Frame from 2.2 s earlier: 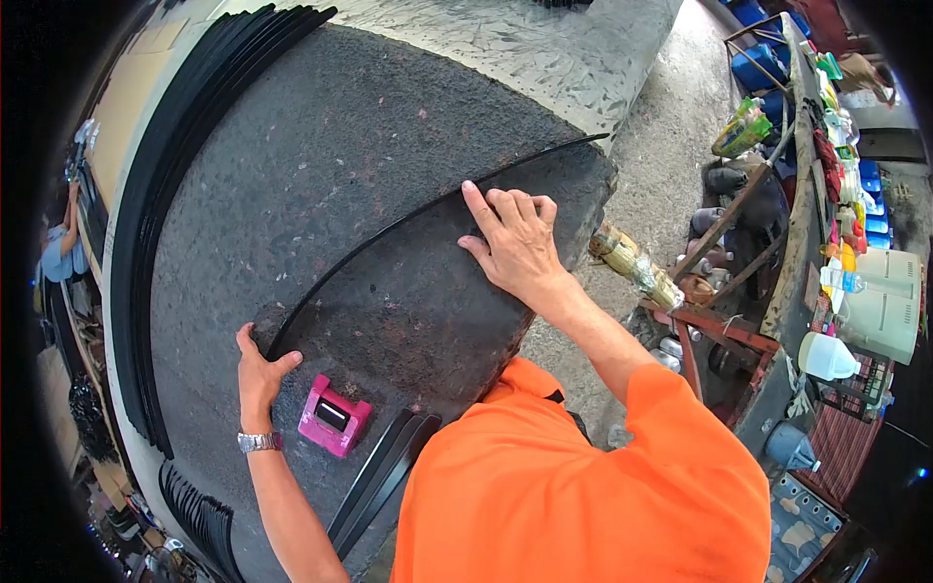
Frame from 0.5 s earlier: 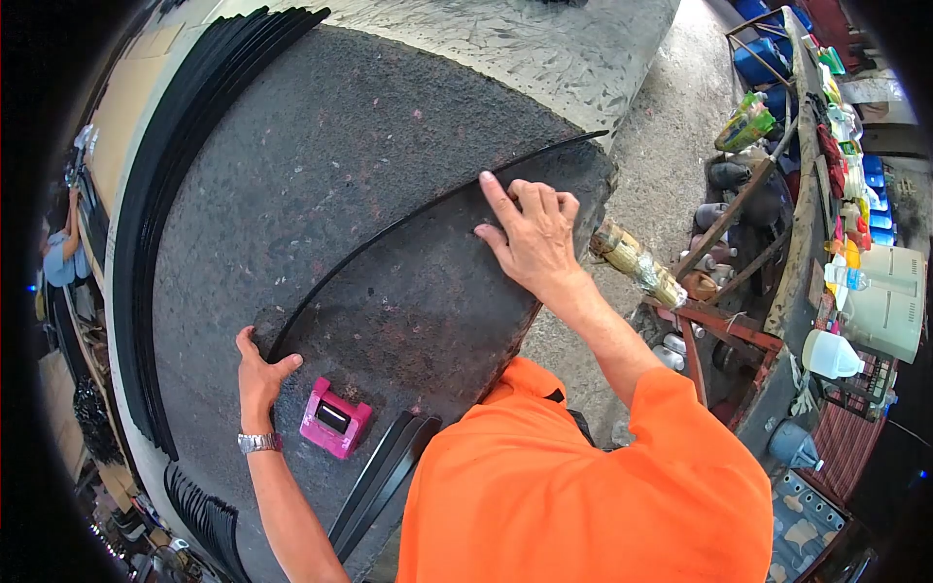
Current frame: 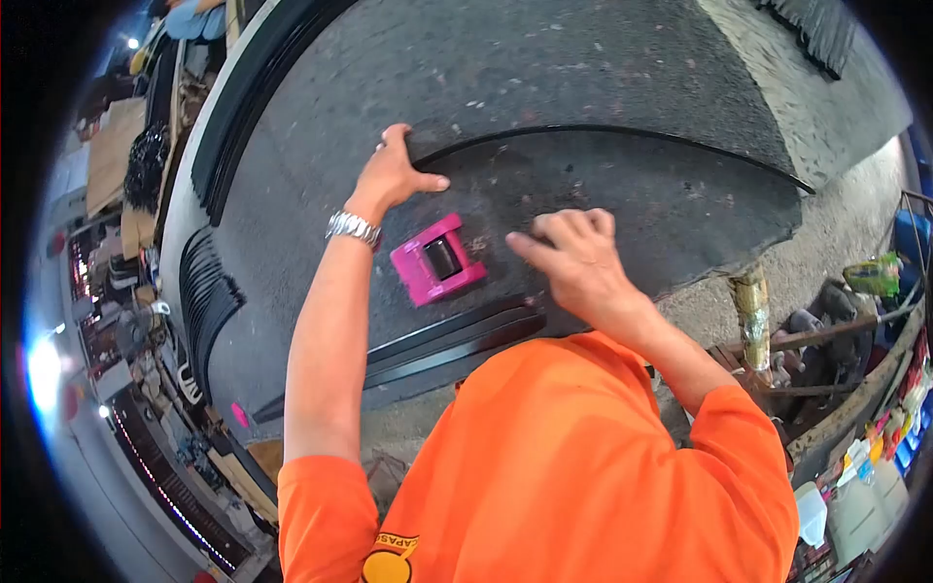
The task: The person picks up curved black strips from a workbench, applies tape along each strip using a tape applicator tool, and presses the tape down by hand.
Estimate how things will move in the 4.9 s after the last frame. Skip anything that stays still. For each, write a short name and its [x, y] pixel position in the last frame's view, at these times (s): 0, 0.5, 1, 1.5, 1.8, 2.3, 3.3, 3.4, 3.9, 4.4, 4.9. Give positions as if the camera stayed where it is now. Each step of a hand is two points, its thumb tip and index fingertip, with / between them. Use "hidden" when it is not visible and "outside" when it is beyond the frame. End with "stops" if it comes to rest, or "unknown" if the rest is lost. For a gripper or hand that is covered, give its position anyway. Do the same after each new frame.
long curved black strip: [532, 130] [532, 132] [560, 128] [560, 128] [566, 128] [565, 129] [602, 130] [602, 130] [513, 134] [470, 145] [463, 152]
left hand: [441, 186]/[404, 129] [439, 185]/[406, 127] [436, 185]/[405, 125] [435, 185]/[405, 126] [436, 185]/[406, 126] [436, 184]/[405, 125] [435, 186]/[404, 127] [435, 185]/[405, 127] [426, 187]/[401, 138] [427, 173]/[425, 162] [408, 205]/[391, 170]
right hand: [549, 259]/[519, 240] [519, 268]/[495, 233] [696, 195]/[740, 157] [679, 191]/[719, 150] [699, 193]/[741, 158] [692, 194]/[728, 156] [766, 202]/[809, 188] [776, 205]/[820, 198] [671, 207]/[713, 162] [666, 156]/[708, 107] [582, 172]/[605, 111]

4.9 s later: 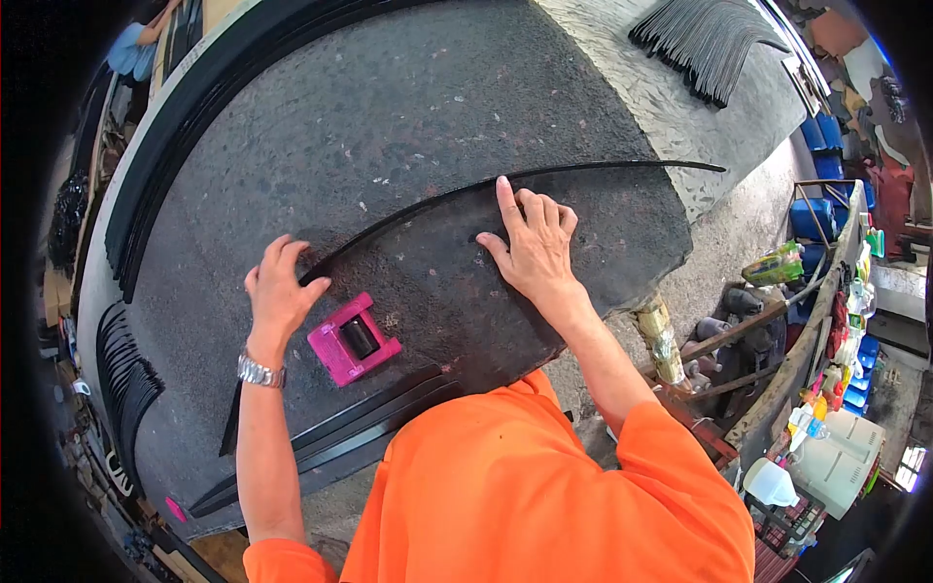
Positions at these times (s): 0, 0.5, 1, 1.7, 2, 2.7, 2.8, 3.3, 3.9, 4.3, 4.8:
long curved black strip: [372, 230] [366, 235] [365, 235] [345, 247] [338, 249] [336, 252] [335, 253] [356, 241] [385, 219] [382, 216] [332, 254]
left hand: [321, 285]/[302, 250] [308, 314]/[274, 260] stops
right hand: [483, 241]/[504, 183] [448, 250]/[458, 192] [452, 250]/[459, 194] [376, 282]/[358, 237] [359, 289]/[332, 253] [357, 289]/[329, 258] [354, 290]/[325, 262] [431, 274]/[418, 227] [506, 290]/[516, 240] [512, 296]/[533, 247] [511, 287]/[529, 242]

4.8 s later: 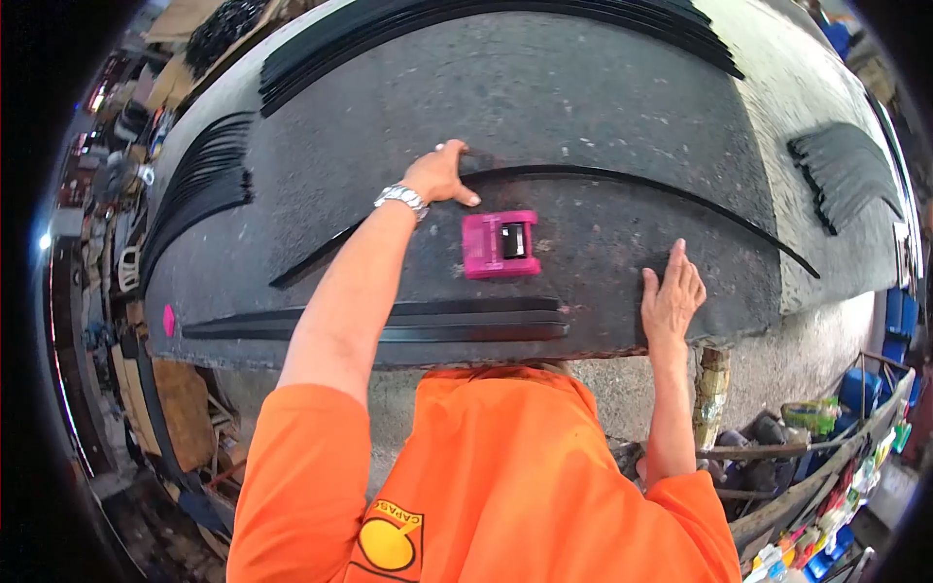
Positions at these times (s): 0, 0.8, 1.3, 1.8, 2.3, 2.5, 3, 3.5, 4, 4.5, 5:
long curved black strip: [518, 172] [409, 191] [389, 201] [390, 198] [428, 184] [442, 183] [470, 180] [505, 173] [541, 173] [541, 173] [526, 171]
left hand: [472, 203]/[461, 148] [279, 296]/[269, 268] [280, 289]/[274, 281] [278, 289]/[274, 284] [280, 288]/[275, 285] [280, 288]/[275, 285] [280, 285]/[276, 280] [286, 281]/[277, 261] [384, 286]/[368, 256] [361, 256]/[341, 225] [363, 243]/[341, 207]
right hand: [648, 273]/[682, 242] [375, 313]/[369, 267] [329, 309]/[310, 270] [330, 309]/[313, 270] [359, 283]/[353, 241] [372, 277]/[374, 239] [377, 278]/[385, 251] [551, 304]/[573, 285] [670, 323]/[691, 310] [672, 299]/[689, 286] [674, 245]/[707, 215]

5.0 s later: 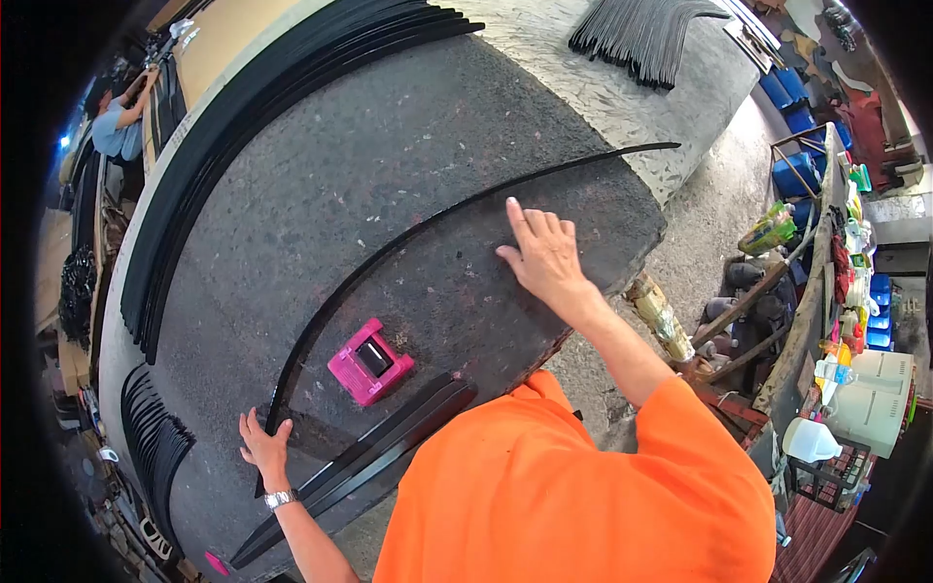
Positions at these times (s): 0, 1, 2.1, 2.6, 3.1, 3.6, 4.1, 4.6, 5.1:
long curved black strip: [343, 289] [346, 287] [348, 288] [346, 289] [311, 309] [329, 325] [325, 327] [286, 252] [259, 157]
left hand: [286, 425]/[250, 409] [289, 423]/[255, 409] [274, 438]/[259, 418] [266, 437]/[266, 430] [209, 458]/[205, 449] [197, 479]/[183, 478] [196, 477]/[184, 476] [192, 418]/[185, 411] [165, 349]/[160, 344]
right hand: [504, 249]/[513, 201] [443, 265]/[441, 216] [624, 171]/[594, 130] [629, 143]/[604, 119] [627, 121]/[603, 89] [674, 94]/[669, 64] [668, 99]/[662, 69] [561, 85]/[532, 59] [420, 61]/[402, 44]

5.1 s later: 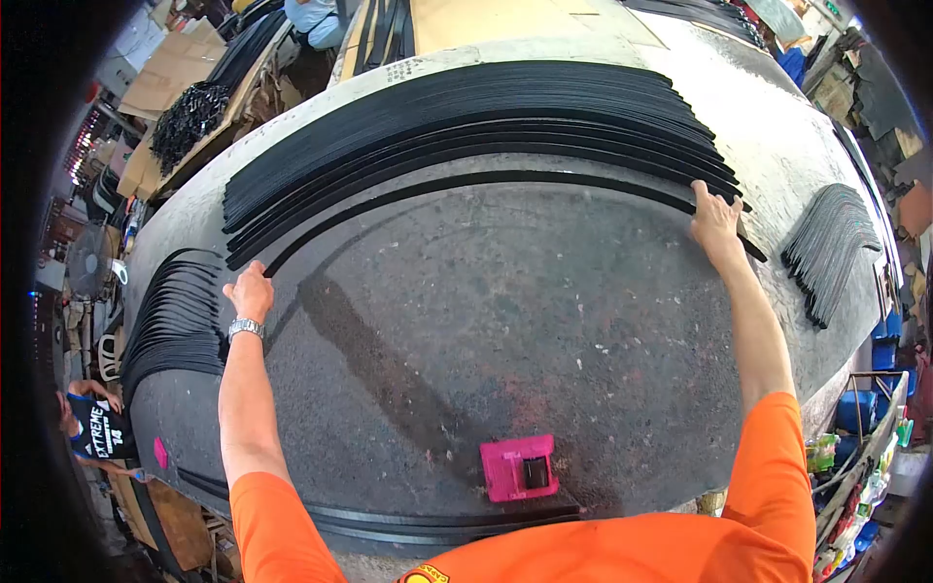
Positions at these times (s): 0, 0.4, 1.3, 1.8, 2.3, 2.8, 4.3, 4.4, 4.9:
long curved black strip: [496, 176] [483, 156] [469, 137] stops
bunch of flat black strips: [357, 525] [357, 525] [357, 525] [357, 525] [357, 525] [357, 525] [357, 525] [357, 525] [285, 494]
left hand: [266, 282]/[262, 272] [276, 257]/[273, 245] [311, 287]/[286, 281] [377, 501]/[346, 482] [373, 507]/[349, 492] [369, 510]/[348, 494] [339, 535]/[314, 508] [340, 535]/[314, 508] [341, 534]/[321, 513]
right hand: [704, 219]/[698, 188] [686, 195]/[679, 163] [649, 235]/[652, 212] [662, 348]/[671, 321] [663, 357]/[673, 329] [665, 356]/[670, 333] [418, 527]/[429, 499] [418, 527]/[428, 499] [431, 522]/[428, 499]

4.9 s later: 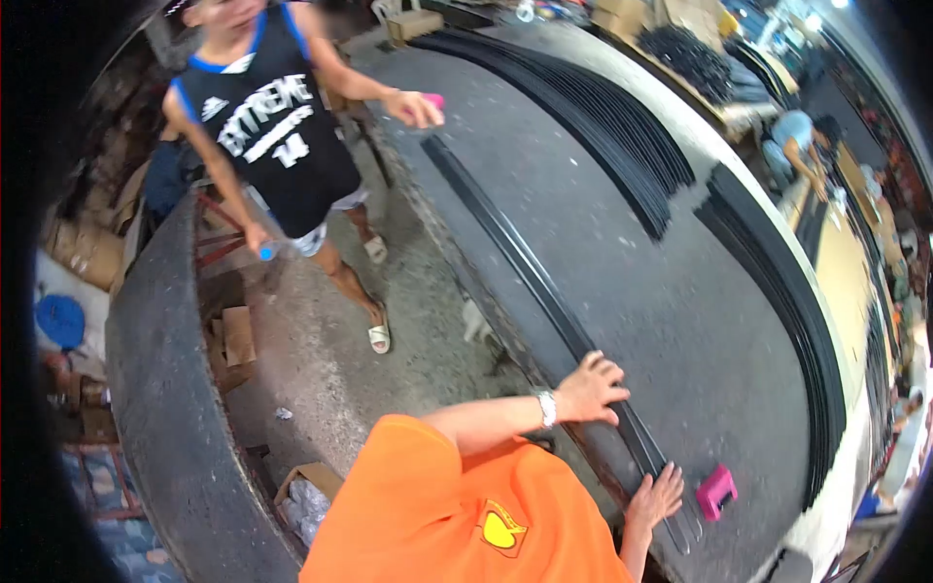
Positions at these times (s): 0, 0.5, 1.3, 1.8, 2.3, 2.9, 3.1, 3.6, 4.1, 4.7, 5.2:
bunch of flat black strips: [571, 332] [595, 378] [631, 433] [628, 413] [627, 410] [626, 412] [620, 411] [627, 425] [617, 418] stops
left hand: [612, 423]/[625, 396] [628, 445]/[636, 423] [647, 456]/[654, 434] [650, 449]/[653, 434] [655, 444]/[654, 435] [653, 439]/[650, 432] [640, 433]/[639, 426] [646, 430]/[639, 427] [646, 440]/[640, 437] stops
right hand: [647, 479]/[673, 467] [659, 504]/[683, 488] [671, 516]/[686, 500] [678, 512]/[686, 498] [682, 510]/[688, 498] [683, 510]/[687, 501] [681, 514]/[685, 505] [682, 515]/[686, 507] [682, 523]/[685, 516] stops

